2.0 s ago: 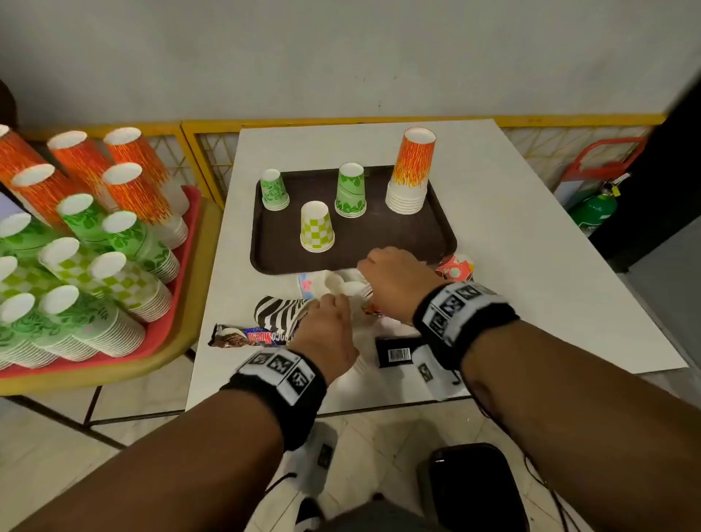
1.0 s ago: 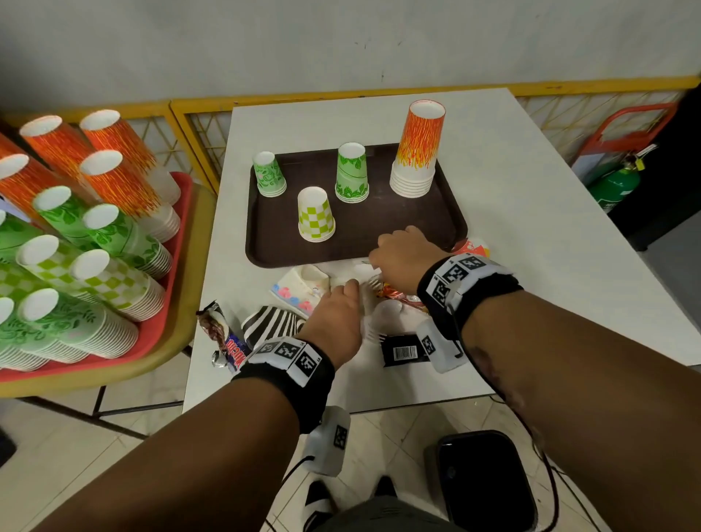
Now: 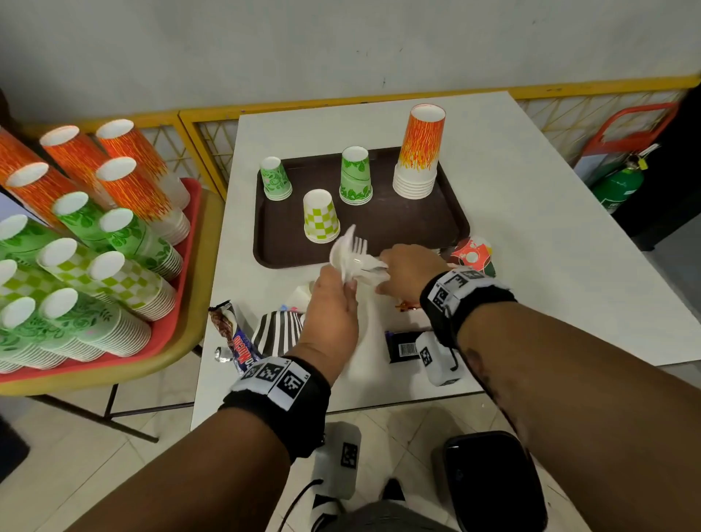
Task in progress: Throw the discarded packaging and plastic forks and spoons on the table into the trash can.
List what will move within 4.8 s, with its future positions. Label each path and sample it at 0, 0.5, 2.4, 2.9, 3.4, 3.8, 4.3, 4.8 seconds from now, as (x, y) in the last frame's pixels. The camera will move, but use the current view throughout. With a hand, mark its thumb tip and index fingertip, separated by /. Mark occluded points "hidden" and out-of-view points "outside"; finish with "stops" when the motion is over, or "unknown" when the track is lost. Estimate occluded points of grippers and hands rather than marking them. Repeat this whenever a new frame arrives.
bunch of white plastic cutlery: (348, 257) (317, 236) hidden (453, 468) stops
white plastic spoon: (372, 267) (351, 271) (542, 514) hidden hidden hidden hidden hidden
crushed red paper cup: (472, 257) (472, 257) (472, 257) (472, 257) (472, 257) (472, 257) (482, 282) (512, 284)
left hand: (350, 279)/(345, 286) (324, 257)/(320, 267) unknown
right hand: (376, 286)/(384, 266) (369, 288)/(363, 277) (520, 521)/(530, 520) (539, 508)/(544, 516) (672, 413)/(673, 410) (496, 271)/(492, 226) (493, 266)/(497, 245) (482, 292)/(489, 277)

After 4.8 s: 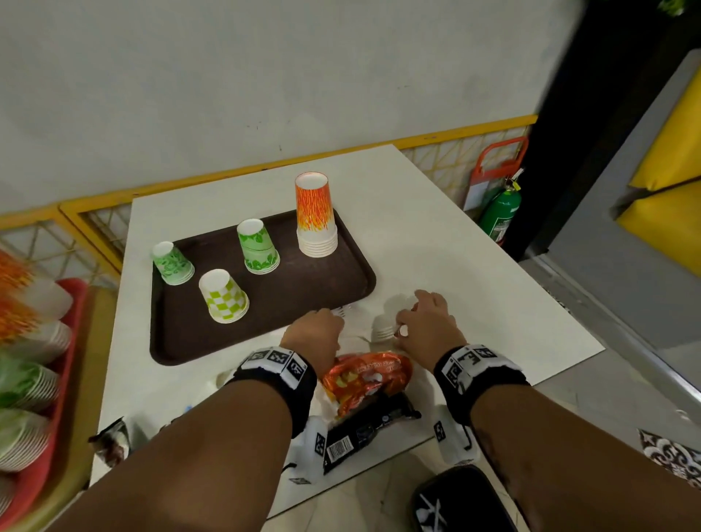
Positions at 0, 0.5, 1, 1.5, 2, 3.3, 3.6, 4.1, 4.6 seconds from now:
white plastic fork: (337, 315) (355, 289) (326, 314) (326, 314) (326, 314) (326, 314) (326, 314) hidden hidden
orange snack wrapper: (365, 378) (365, 378) (382, 380) (477, 395) (510, 519) hidden hidden hidden hidden
crushed red paper cup: (421, 325) (448, 322) (467, 322) (569, 411) outside hidden hidden hidden hidden
brown and blue chocolate wrapper: (111, 443) (111, 443) (111, 443) (111, 443) (111, 443) (111, 443) (120, 458) (135, 482) (182, 403)
flattened zebra-striped paper cup: (196, 434) (196, 434) (196, 434) (196, 434) (196, 434) (196, 434) (196, 434) (196, 434) (227, 426)
left hand: (336, 339)/(338, 324) (340, 310)/(346, 306) (385, 394)/(367, 357) (497, 407)/(487, 405) outside/(510, 528) (490, 397)/(483, 390) (260, 347)/(262, 319) (157, 479)/(103, 428) (246, 441)/(198, 397)
right hand: (394, 340)/(400, 323) (447, 301)/(457, 298) (463, 299)/(476, 295) (577, 386)/(568, 394) outside (540, 353)/(536, 341) (337, 335)/(327, 307) (327, 341)/(315, 338) (331, 334)/(317, 324)

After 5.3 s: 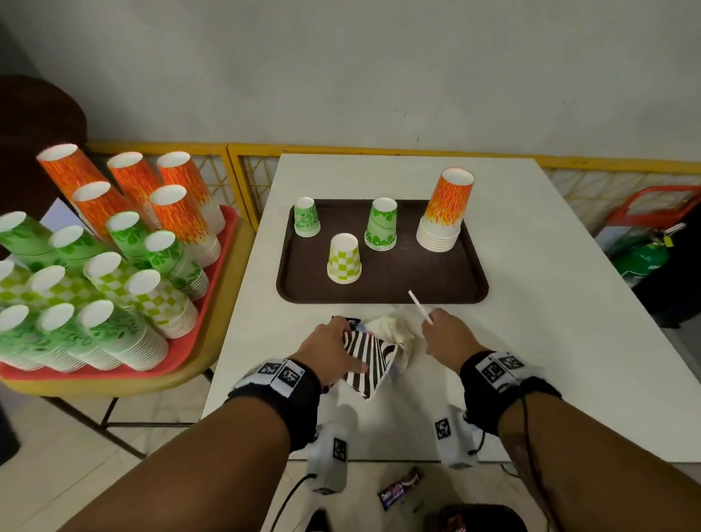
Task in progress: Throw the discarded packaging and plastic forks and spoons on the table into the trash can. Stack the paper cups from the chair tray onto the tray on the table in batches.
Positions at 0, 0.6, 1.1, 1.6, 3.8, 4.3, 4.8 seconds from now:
white plastic fork: (421, 307) (483, 298) outside outside hidden hidden hidden
brown and blue chocolate wrapper: (352, 326) (409, 331) (669, 530) hidden hidden hidden hidden
flattened zebra-striped paper cup: (369, 361) (443, 335) outside outside hidden hidden hidden
crumpled white cup with pastel spots: (394, 337) (463, 304) outside outside hidden hidden hidden
left hand: (368, 368)/(350, 331) (433, 335)/(424, 304) outside outside unknown
right hand: (423, 327)/(426, 327) (467, 312)/(471, 313) outside outside unknown

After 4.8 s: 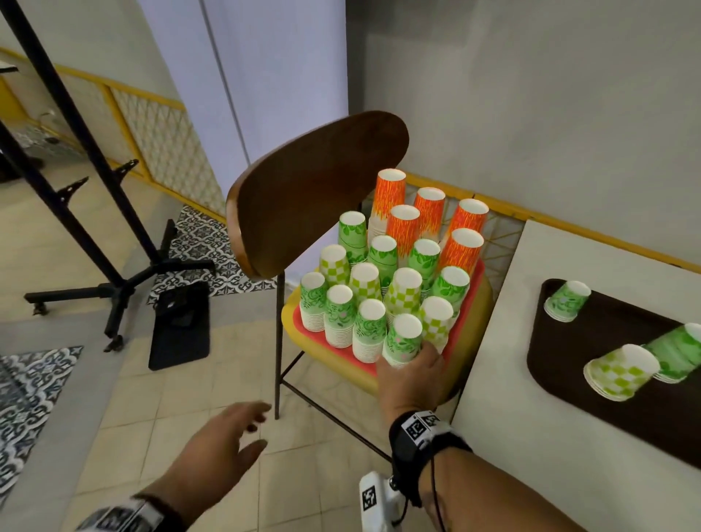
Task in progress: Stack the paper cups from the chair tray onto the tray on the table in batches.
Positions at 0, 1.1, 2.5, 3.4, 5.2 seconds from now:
stack of green swirl-patterned cups: hidden (431, 355) (586, 264) (578, 296) (578, 296)
stack of green swirl-patterned cups: (369, 330) (383, 334) (505, 243) hidden (608, 262)

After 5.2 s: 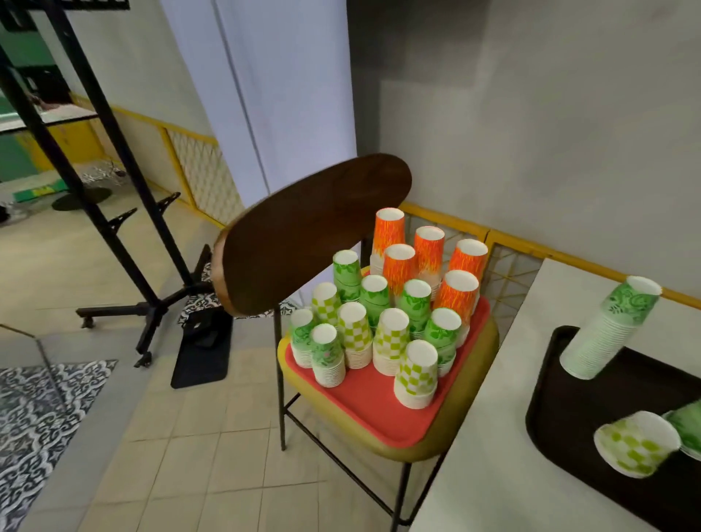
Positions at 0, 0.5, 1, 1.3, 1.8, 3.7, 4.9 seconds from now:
stack of green swirl-patterned cups: (326, 354) (333, 354) (340, 354) (343, 354) (350, 359) (654, 279) (654, 279)
stack of green swirl-patterned cups: (303, 338) (303, 338) (303, 338) (303, 336) (308, 331) hidden (686, 238)

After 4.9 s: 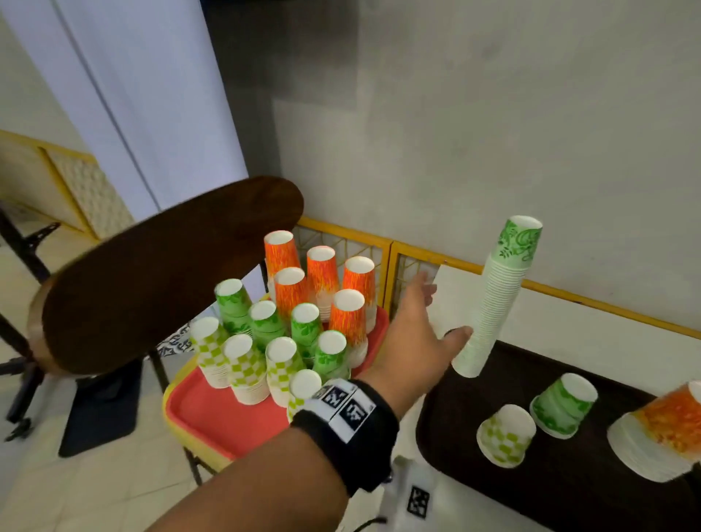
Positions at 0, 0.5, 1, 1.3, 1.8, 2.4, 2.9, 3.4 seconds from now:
stack of lime checkered cups: (305, 395) (305, 395) (309, 398) (311, 402) (340, 414) (532, 389) (498, 424) (498, 424)
stack of lime checkered cups: (285, 370) (285, 370) (289, 359) (286, 365) (298, 380) (313, 375) hidden hidden

